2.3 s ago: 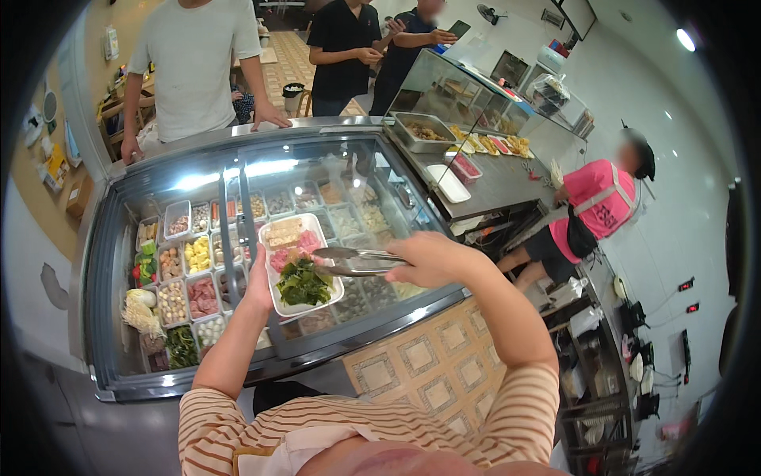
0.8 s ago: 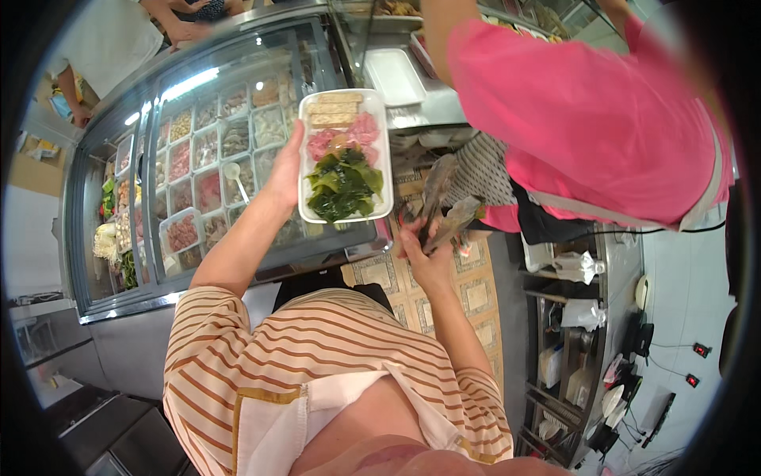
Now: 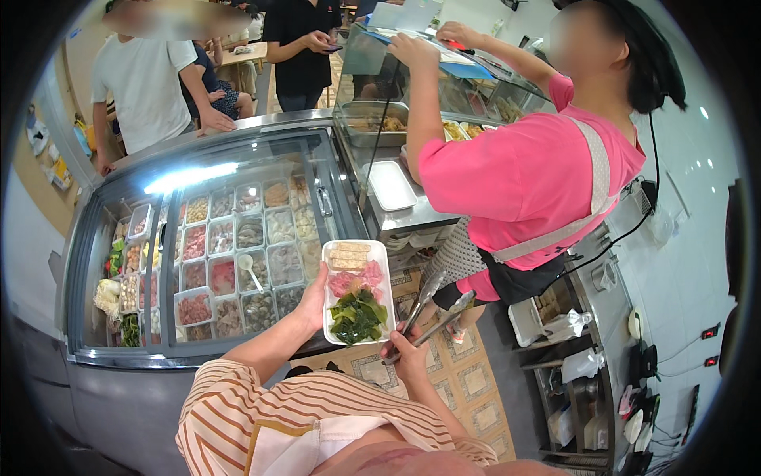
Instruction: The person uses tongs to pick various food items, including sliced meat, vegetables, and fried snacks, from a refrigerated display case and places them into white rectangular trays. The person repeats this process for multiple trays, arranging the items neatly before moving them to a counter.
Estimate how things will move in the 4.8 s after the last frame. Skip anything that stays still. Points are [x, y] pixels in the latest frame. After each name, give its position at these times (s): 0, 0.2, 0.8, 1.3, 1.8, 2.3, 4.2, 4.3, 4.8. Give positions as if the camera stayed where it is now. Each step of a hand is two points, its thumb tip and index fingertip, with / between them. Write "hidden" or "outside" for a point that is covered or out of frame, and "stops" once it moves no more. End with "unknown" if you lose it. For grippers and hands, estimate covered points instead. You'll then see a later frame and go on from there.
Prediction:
white tray of seaweed, meat and tofu rolls: [357, 292] [350, 293] [345, 294] [360, 292] [404, 309] [409, 307] outside outside outside
metal tongs: [426, 315] [419, 315] [412, 312] [420, 308] [456, 334] [454, 339] hidden hidden outside
left hand: [326, 262]/[362, 267] [316, 264]/[353, 267] [311, 268]/[346, 268] [331, 263]/[367, 269] [385, 274]/[415, 285] [405, 270]/[429, 286] outside outside outside
right hand: [394, 333]/[400, 329] [388, 333]/[394, 329] [382, 331]/[389, 326] [392, 332]/[397, 319] [424, 351]/[434, 340] [420, 353]/[427, 347] outside outside outside

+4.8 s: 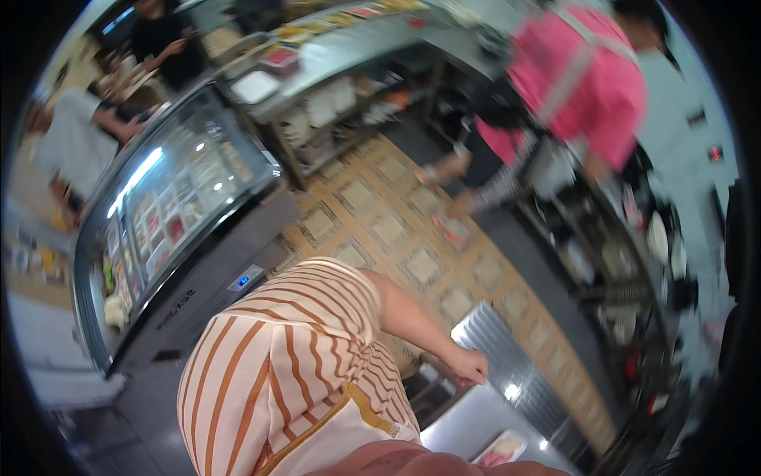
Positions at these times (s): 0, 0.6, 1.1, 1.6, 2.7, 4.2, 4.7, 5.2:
metal tongs: [429, 389] [379, 129] [316, 86] [312, 84] [342, 63] [286, 150] [224, 171] [116, 268]
white rectangular tray: [254, 86] [254, 86] [254, 86] [254, 86] [276, 70] [201, 178] [158, 224] [145, 360]
sliding glass lid with gray frame: [196, 178] [196, 178] [196, 178] [196, 178] [185, 187] [135, 261] [138, 246] [138, 246]
left hand: [480, 379]/[469, 379] [111, 250]/[112, 251] [261, 167]/[249, 163] [276, 144]/[264, 136] [234, 155]/[226, 148] [155, 226]/[149, 219] [180, 224]/[189, 217] [132, 366]/[136, 363]
right hand: [463, 436]/[464, 441] [372, 151]/[380, 150] [319, 99]/[332, 96] [312, 96]/[327, 96] [331, 82]/[331, 81] [280, 184]/[281, 180] [228, 198]/[228, 195] [122, 266]/[124, 254]

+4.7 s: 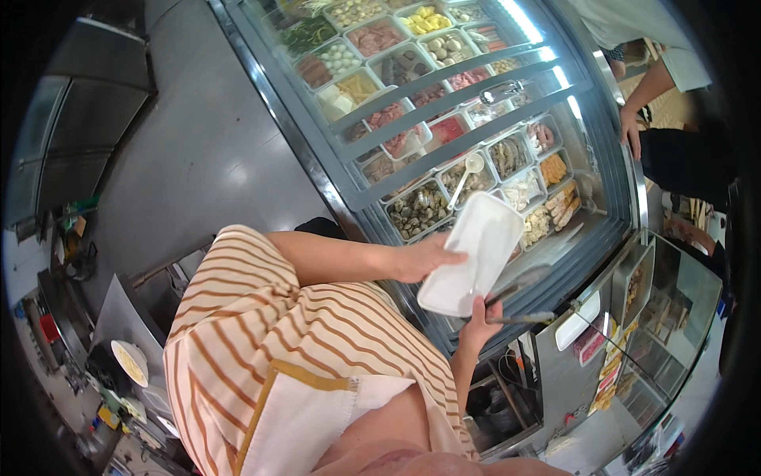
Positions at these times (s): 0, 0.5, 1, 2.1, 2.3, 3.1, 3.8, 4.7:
metal tongs: [511, 305] [415, 16] outside [446, 41] [449, 38] [342, 97] [345, 93] [333, 76]
white rectangular tray: [471, 255] [250, 65] [230, 17] outside outside [330, 13] hidden [326, 14]
sliding glass lid with gray frame: [375, 48] [375, 48] [388, 26] [452, 125] [443, 116] [427, 62] stops
left hand: [464, 252]/[474, 243] [229, 63]/[240, 61] [212, 14]/[222, 17] outside outside [329, 2]/[335, 11] unknown
right hand: [476, 298]/[483, 291] [417, 39]/[441, 37] outside [441, 49]/[458, 59] [438, 45]/[455, 56] [339, 102]/[339, 108] [334, 94]/[343, 108] [308, 76]/[320, 88]

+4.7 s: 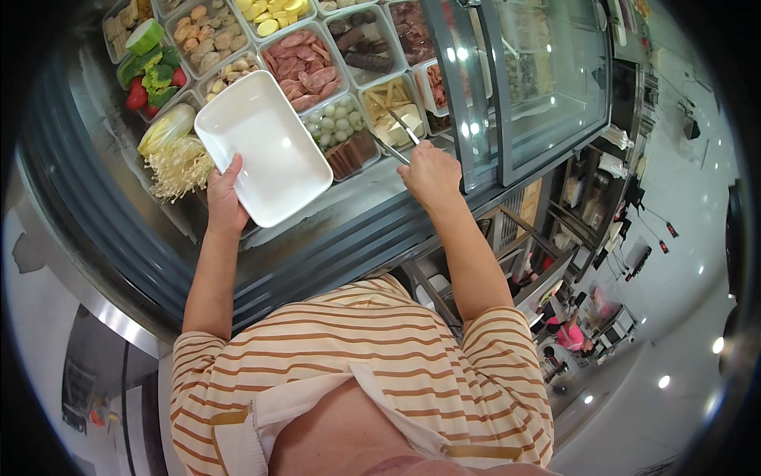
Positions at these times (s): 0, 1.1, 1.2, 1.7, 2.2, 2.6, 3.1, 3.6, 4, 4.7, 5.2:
metal tongs: [398, 140] [336, 189] [335, 181] [390, 131] [388, 122] [395, 104] [404, 112] [389, 113] [385, 137] [400, 109] [400, 118]
white rectangular tray: [264, 149] [199, 171] [193, 173] [208, 168] [272, 155] [299, 152] [328, 130] [357, 119] [338, 118] [321, 125] [324, 124]
bunch of pale yellow fries: [386, 98] [386, 98] [386, 98] [386, 98] [386, 98] [383, 98] [393, 96] [368, 98] [338, 92] [318, 94] [321, 96]
right hand: [399, 171]/[423, 160] [359, 203]/[364, 194] [356, 205]/[371, 193] [392, 163]/[416, 157] [401, 135]/[412, 127] [402, 124]/[404, 124] [416, 134]/[419, 135] [425, 143]/[434, 129] [416, 163]/[419, 152] [408, 130]/[419, 118] [417, 147]/[422, 141]

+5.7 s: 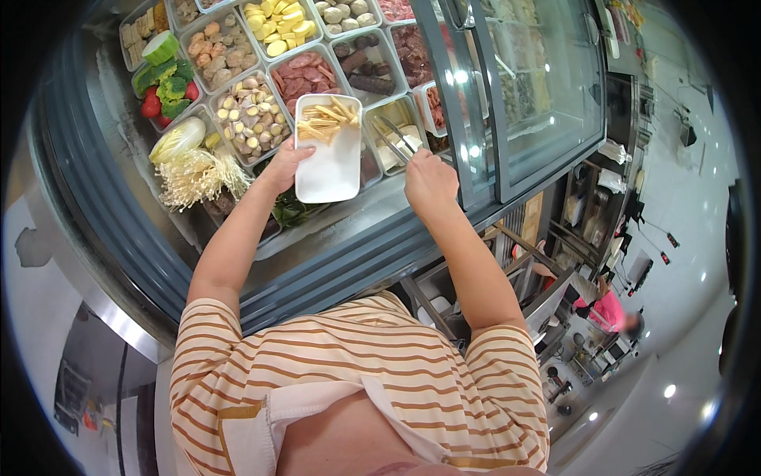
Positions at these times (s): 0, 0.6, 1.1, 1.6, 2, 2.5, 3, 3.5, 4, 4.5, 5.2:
metal tongs: [396, 140] [391, 135] [404, 138] [405, 127] [381, 147] [369, 166] [356, 219] [406, 210] [416, 213] [344, 142] [317, 15]
white rectangular tray: [328, 149] [324, 151] [329, 148] [334, 148] [354, 150] [301, 170] [308, 203] [256, 227] [205, 264] [217, 251] [275, 123]
bunch of pale yellow fries: [327, 120] [323, 122] [327, 119] [333, 121] [351, 119] [286, 129] [272, 163] [211, 184] [166, 236] [182, 224] [255, 94]
small bunch of pale yellow fries: [390, 119] [390, 119] [390, 119] [394, 118] [359, 128] [296, 125] [282, 157] [221, 177] [170, 228] [185, 214] [262, 82]
left hand: [316, 149]/[320, 135] [313, 152]/[315, 139] [317, 148]/[321, 136] [324, 149]/[327, 136] [339, 151]/[344, 131] [289, 183]/[286, 151] [297, 235]/[281, 195] [232, 252]/[236, 213] [152, 290]/[171, 246] [164, 270]/[188, 227] [218, 119]/[255, 98]
right hand: [418, 170]/[426, 160] [397, 149]/[402, 147] [414, 158]/[420, 158] [411, 153]/[415, 148] [413, 175]/[423, 164] [397, 206]/[416, 184] [399, 226]/[404, 200] [441, 255]/[437, 214] [433, 242]/[426, 230] [359, 168]/[376, 154] [345, 18]/[347, 19]

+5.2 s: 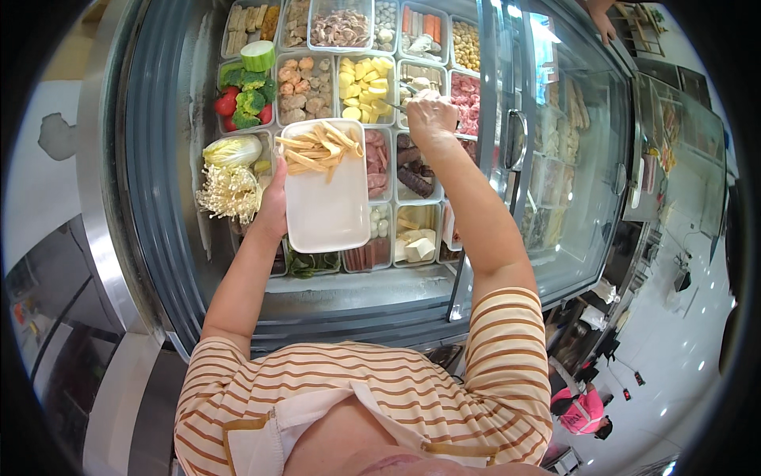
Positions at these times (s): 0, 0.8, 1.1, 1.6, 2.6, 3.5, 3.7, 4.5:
metal tongs: [398, 101] [378, 151] [419, 110] [403, 121] [413, 77] [412, 89] [393, 78] [362, 221]
white rectangular tray: [326, 184] [333, 144] [326, 147] [331, 143] [328, 140] [312, 150] [314, 155] [322, 183]
bunch of pale yellow fries: [319, 149] [323, 113] [316, 116] [320, 111] [315, 110] [301, 118] [302, 122] [309, 145]
small bunch of pale yellow fries: [331, 143] [334, 107] [327, 110] [330, 105] [325, 103] [311, 110] [313, 114] [320, 138]
pair of round yellow slices: [372, 98] [340, 139] [335, 144] [339, 139] [337, 136] [336, 129] [338, 134] [349, 159]
round yellow slice: hidden hidden hidden [367, 111] [319, 139] [303, 150] [304, 155] [308, 178]
pair of round yellow slices: hidden hidden hidden hidden hidden [325, 144] [326, 149] [334, 174]
round yellow slice: hidden hidden hidden hidden hidden hidden [369, 80] [310, 187]
left hand: [281, 156]/[318, 153] [294, 123]/[326, 125] [288, 127]/[321, 129] [292, 122]/[322, 123] [288, 123]/[317, 122] [268, 133]/[304, 127] unknown
right hand: [420, 115]/[420, 116] [420, 158]/[419, 142] [439, 133]/[441, 122] [423, 134]/[424, 119] [434, 99]/[436, 97] [434, 106]/[437, 100] [419, 91]/[420, 88] [398, 252]/[412, 227]

